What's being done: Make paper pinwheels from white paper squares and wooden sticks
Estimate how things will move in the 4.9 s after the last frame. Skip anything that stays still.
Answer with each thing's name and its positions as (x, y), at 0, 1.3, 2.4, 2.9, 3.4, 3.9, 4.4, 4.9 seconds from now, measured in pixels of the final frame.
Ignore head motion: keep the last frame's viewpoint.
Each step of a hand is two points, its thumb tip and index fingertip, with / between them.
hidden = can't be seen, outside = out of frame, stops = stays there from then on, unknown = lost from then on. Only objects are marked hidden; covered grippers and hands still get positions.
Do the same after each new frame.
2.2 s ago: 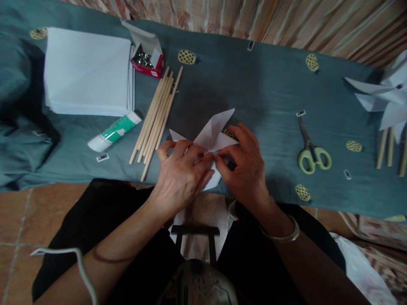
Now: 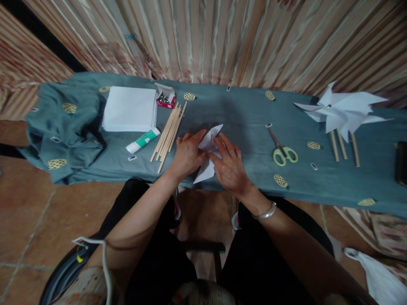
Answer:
white paper pinwheel: (207, 152) (211, 151) (225, 128) (235, 137) (238, 137) (241, 145) (235, 148) (233, 148)
left hand: (204, 152)/(205, 132) (206, 151)/(216, 135) (222, 132)/(218, 116) (229, 141)/(229, 114) (236, 141)/(232, 123) (242, 156)/(237, 151) (237, 152)/(231, 147) (234, 150)/(229, 147)
right hand: (214, 160)/(206, 157) (216, 162)/(209, 154) (252, 132)/(238, 129) (234, 139)/(233, 136) (239, 139)/(239, 135) (242, 150)/(241, 143) (235, 150)/(237, 142) (233, 150)/(235, 143)

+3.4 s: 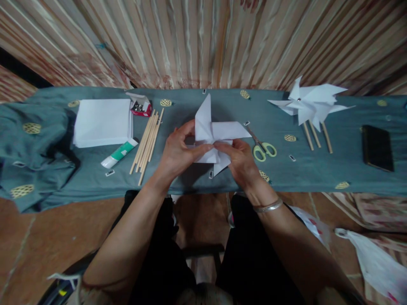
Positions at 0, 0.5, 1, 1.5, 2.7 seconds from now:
white paper pinwheel: (213, 141) (215, 149) (212, 152) stops
left hand: (210, 146)/(205, 128) (216, 160)/(214, 155) (214, 156)/(209, 151) (212, 154)/(208, 151) (214, 153)/(212, 150)
right hand: (213, 143)/(214, 139) (216, 154)/(216, 147) (212, 154)/(214, 145) stops

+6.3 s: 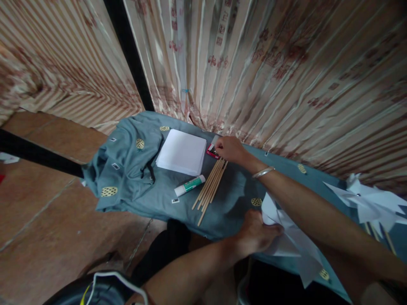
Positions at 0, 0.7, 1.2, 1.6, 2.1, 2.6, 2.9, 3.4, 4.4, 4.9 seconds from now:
white paper pinwheel: hidden (275, 210) (260, 188) (264, 187) (264, 185) (264, 187) (264, 188) (269, 193) (286, 211) (287, 214)
metal thumbtack: hidden (269, 140) (272, 214) (272, 214) (272, 214) (272, 214) (277, 219) (280, 218) (286, 214) (285, 215)
right hand: (218, 149)/(216, 151) (271, 141)/(269, 146) (285, 218)/(279, 211) (286, 216)/(276, 211) (277, 217)/(267, 214) (279, 216)/(275, 214) (285, 220)/(278, 217) (285, 226)/(274, 224) (296, 223)/(295, 222) (293, 223)/(293, 222)

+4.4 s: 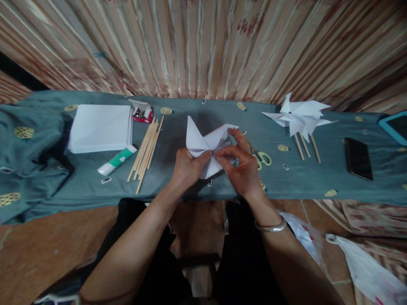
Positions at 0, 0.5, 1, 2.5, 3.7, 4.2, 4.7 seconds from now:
white paper pinwheel: (211, 150) (211, 152) (210, 153) (211, 156) (213, 157) stops
left hand: (213, 152)/(212, 151) (214, 154)/(213, 154) (215, 155)/(213, 154) (217, 161)/(214, 156) stops
right hand: (218, 157)/(217, 157) (217, 158)/(216, 157) (217, 159)/(217, 157) (217, 160)/(217, 159) (217, 160)/(230, 135) (224, 153)/(225, 152) (218, 162)/(219, 159)

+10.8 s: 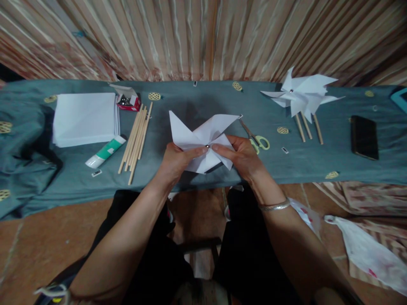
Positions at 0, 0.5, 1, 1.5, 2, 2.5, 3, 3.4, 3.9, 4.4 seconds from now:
white paper pinwheel: (206, 145) (206, 146) (205, 149) (202, 154) (220, 146) (220, 151) (226, 150) (243, 151) (255, 161) (268, 169)
metal thumbtack: (207, 146) (208, 147) (207, 151) (203, 156) (222, 145) (222, 152) (228, 151) hidden hidden hidden
wooden stick: (146, 130) (146, 130) (146, 130) (146, 130) (146, 130) (145, 126) (173, 120) (215, 139) (220, 154) (220, 155)
left hand: (208, 149)/(202, 142) (209, 150)/(203, 142) (210, 153)/(202, 145) (203, 158)/(200, 150) (160, 142)/(160, 132) (145, 134)/(148, 128) (168, 133)/(171, 130) (205, 158)/(205, 152) (209, 165)/(211, 161) (211, 163)/(211, 166)
right hand: (211, 147)/(209, 144) (211, 147)/(209, 146) (206, 155)/(208, 151) (203, 157)/(206, 157) (221, 147)/(226, 146) (222, 153)/(225, 154) (227, 154)/(232, 158) (251, 152)/(246, 154) (272, 160)/(262, 156) (277, 168)/(265, 155)

